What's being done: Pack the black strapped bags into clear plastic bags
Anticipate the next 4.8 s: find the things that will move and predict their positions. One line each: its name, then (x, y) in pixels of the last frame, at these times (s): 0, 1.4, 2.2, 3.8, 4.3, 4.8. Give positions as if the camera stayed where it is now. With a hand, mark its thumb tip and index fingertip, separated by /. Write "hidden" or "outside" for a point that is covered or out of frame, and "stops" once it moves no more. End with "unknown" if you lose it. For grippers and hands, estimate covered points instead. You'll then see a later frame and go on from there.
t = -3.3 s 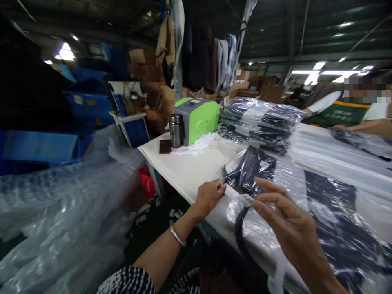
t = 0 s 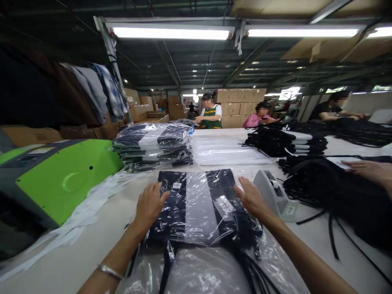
black strapped bags with white band: (201, 208) (199, 210) (200, 211) (200, 207) (197, 199) (195, 203)
clear plastic bag: (202, 233) (202, 229) (199, 241) (213, 233) (203, 241) (203, 261)
white barcode sticker: hidden (103, 285) outside (169, 252) outside outside
left hand: (166, 193)/(161, 186) (163, 197)/(154, 189) (157, 206)/(148, 217) (239, 217)/(239, 217) (198, 229)/(212, 219) (208, 260)/(209, 224)
right hand: (235, 188)/(238, 180) (220, 182)/(227, 174) (214, 201)/(221, 189) unknown

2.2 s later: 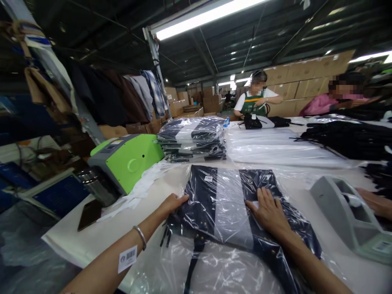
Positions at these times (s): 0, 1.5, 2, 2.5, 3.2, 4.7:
black strapped bags with white band: (232, 208) (230, 205) (228, 196) (226, 199) stops
clear plastic bag: (228, 238) (244, 237) (232, 240) (230, 260) (230, 260) (244, 271)
white barcode sticker: (127, 258) (198, 238) (156, 269) outside hidden hidden
left hand: (190, 194)/(182, 202) (281, 229)/(281, 229) (227, 226)/(245, 221) (236, 259)/(241, 225) (237, 264)/(241, 224) outside

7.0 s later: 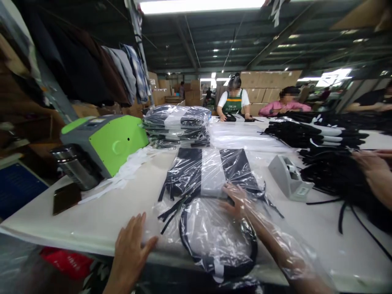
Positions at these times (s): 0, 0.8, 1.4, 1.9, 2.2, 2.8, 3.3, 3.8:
black strapped bags with white band: (212, 173) (212, 163) (213, 167) stops
clear plastic bag: (217, 208) (215, 193) (219, 198) (221, 202) (221, 201) (218, 195) (222, 192) (223, 190)
left hand: (151, 233)/(144, 214) (176, 234)/(173, 205) (173, 240)/(172, 211) (141, 245)/(140, 252) (144, 242)/(141, 256) (164, 196)/(158, 208) (200, 171)/(199, 170) (188, 180)/(183, 183)
right hand: (222, 203)/(221, 191) (209, 178)/(207, 169) unknown

